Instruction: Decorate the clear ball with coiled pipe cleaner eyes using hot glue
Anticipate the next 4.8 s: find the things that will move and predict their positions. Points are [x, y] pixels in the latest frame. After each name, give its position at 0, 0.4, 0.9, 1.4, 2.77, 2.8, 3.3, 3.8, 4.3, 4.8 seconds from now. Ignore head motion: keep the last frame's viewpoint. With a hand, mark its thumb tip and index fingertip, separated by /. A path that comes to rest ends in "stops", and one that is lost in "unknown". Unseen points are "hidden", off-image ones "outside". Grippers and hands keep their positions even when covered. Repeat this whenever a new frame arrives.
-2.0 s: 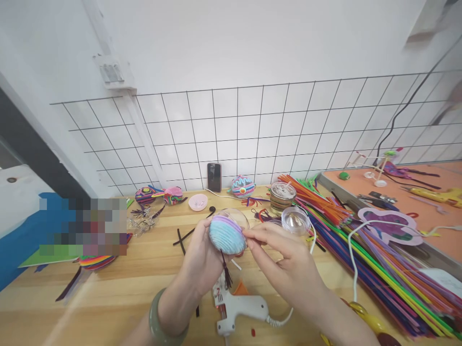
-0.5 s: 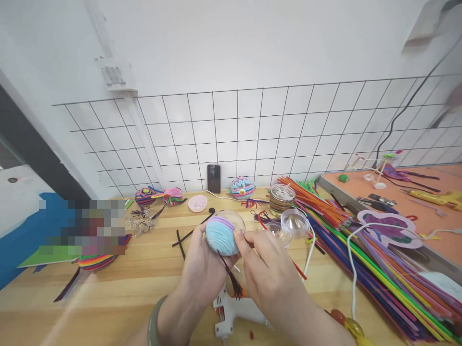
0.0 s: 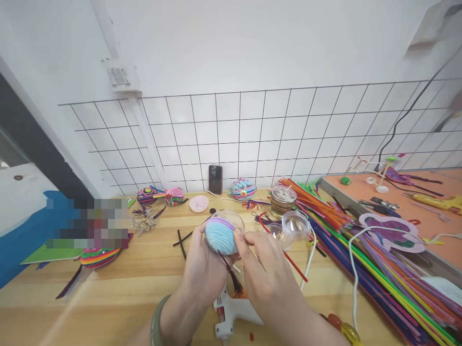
clear ball wrapped in blue and purple pipe cleaners: [225, 234] [226, 235] [226, 235] [224, 236] [230, 239] [230, 239] [233, 241] [232, 240] [230, 234] [234, 229]
left hand: [216, 222]/[227, 219] [217, 224]/[229, 221] [216, 227]/[229, 223] [216, 226]/[229, 220] [220, 229]/[232, 225] [221, 229]/[232, 225] [223, 230]/[234, 226] [222, 230]/[234, 226] [216, 226]/[225, 213] [221, 224]/[226, 212]
right hand: [247, 255]/[233, 230] [249, 250]/[235, 237] [241, 255]/[232, 233] [241, 257]/[234, 232] [249, 256]/[252, 239] [249, 255]/[252, 239] [251, 252]/[248, 238] [253, 256]/[252, 243] [256, 245]/[262, 222] [259, 235]/[267, 211]

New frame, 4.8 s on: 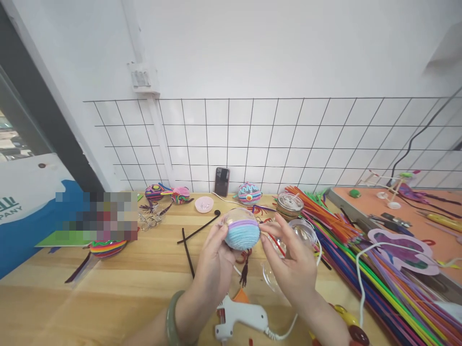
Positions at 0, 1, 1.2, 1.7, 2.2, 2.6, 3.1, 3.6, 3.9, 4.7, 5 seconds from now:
clear ball wrapped in blue and purple pipe cleaners: [241, 230] [241, 231] [240, 233] [236, 232] [237, 230] [231, 226] [228, 223] [233, 228] [233, 228] [239, 235] [239, 235]
left hand: [229, 223]/[234, 213] [237, 227]/[231, 210] [240, 229]/[231, 211] [235, 224]/[233, 213] [230, 221]/[233, 211] [223, 217]/[226, 206] [219, 215]/[225, 205] [227, 219]/[229, 209] [227, 219]/[229, 209] [239, 229]/[236, 214] [241, 230]/[236, 215]
right hand: [265, 238]/[276, 214] [262, 245]/[262, 227] [258, 248]/[259, 230] [262, 241]/[261, 220] [260, 243]/[261, 244] [263, 234]/[258, 243] [264, 235]/[257, 230] [267, 235]/[257, 229] [263, 236]/[258, 225] [257, 250]/[243, 237] [256, 250]/[243, 238]

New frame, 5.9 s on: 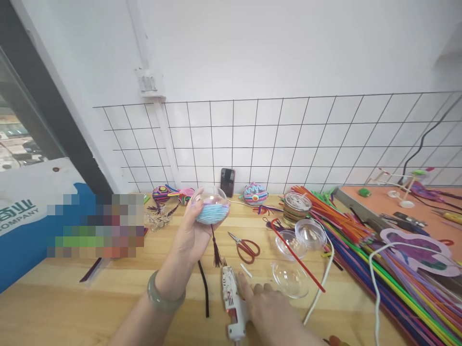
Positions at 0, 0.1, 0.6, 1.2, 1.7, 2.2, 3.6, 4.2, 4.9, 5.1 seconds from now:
clear ball wrapped in blue and purple pipe cleaners: [211, 205] [207, 203] [198, 200] [218, 209] [220, 211] stops
white hot glue gun: [235, 304] [234, 303] [285, 242] stops
left hand: [204, 200]/[206, 191] [200, 198]/[201, 189] [192, 196]/[191, 185] [212, 205]/[210, 193] [216, 207]/[214, 193] [218, 208]/[215, 194] stops

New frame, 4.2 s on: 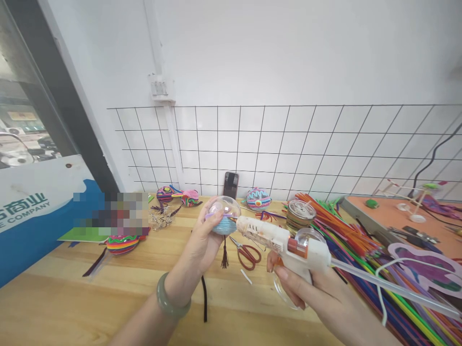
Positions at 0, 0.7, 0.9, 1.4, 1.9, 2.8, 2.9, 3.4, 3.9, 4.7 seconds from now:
clear ball wrapped in blue and purple pipe cleaners: [223, 215] [223, 215] [223, 215] [222, 215] [220, 214] [203, 206] [208, 208] [217, 211] [216, 213] [230, 224]
white hot glue gun: [289, 248] [289, 248] [290, 248] [289, 248] [289, 246] [240, 291] [236, 295] [243, 301] stops
red-handled scissors: [245, 254] [245, 254] [245, 254] [245, 254] [245, 254] [245, 254] [245, 254] [245, 254] [234, 243] [274, 285]
left hand: [222, 211]/[218, 197] [222, 212]/[219, 197] [222, 212]/[218, 197] [221, 212]/[216, 196] [218, 211]/[214, 196] [202, 200]/[197, 189] [209, 204]/[204, 191] [214, 207]/[213, 194] [215, 208]/[211, 194] [237, 222]/[227, 202]
right hand: [278, 266]/[278, 284] [278, 267]/[278, 284] [278, 266]/[279, 283] [278, 265]/[289, 289] [279, 264]/[279, 281] unknown

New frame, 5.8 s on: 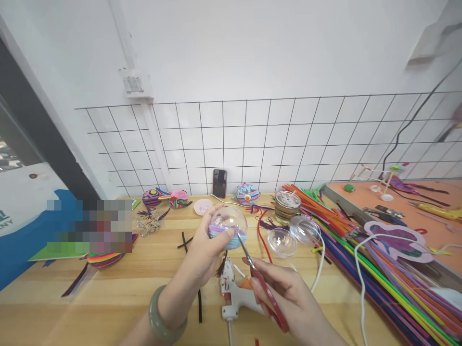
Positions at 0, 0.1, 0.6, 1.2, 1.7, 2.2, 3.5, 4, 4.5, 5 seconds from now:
left hand: [234, 228]/[224, 205] [234, 227]/[224, 205] [236, 228]/[224, 205] [212, 210]/[228, 207] [211, 210]/[227, 207] [212, 211]/[228, 209] [211, 210]/[227, 208] [217, 214]/[224, 207] [234, 226]/[224, 207] [234, 225]/[228, 209]
right hand: [248, 281]/[239, 283] [248, 282]/[240, 285] [251, 279]/[242, 284] [251, 279]/[248, 290] [251, 277]/[250, 290] [251, 278]/[247, 289] [250, 277]/[251, 292] [251, 275]/[253, 292] [250, 274]/[250, 290] [246, 277]/[238, 278]

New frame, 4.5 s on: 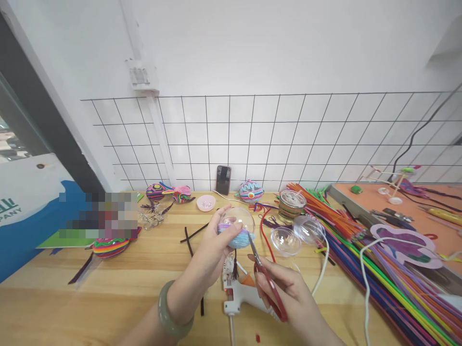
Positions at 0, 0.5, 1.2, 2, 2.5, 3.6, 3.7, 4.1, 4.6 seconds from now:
clear ball wrapped in blue and purple pipe cleaners: [236, 228] [236, 228] [238, 228] [242, 229] [247, 231] stops
left hand: [240, 223]/[229, 203] [239, 223]/[233, 206] [239, 222]/[234, 209] stops
right hand: [255, 271]/[254, 287] [251, 274]/[242, 275] [252, 272]/[244, 277] [272, 271]/[251, 271] [274, 273]/[261, 285] [277, 272]/[257, 281] stops

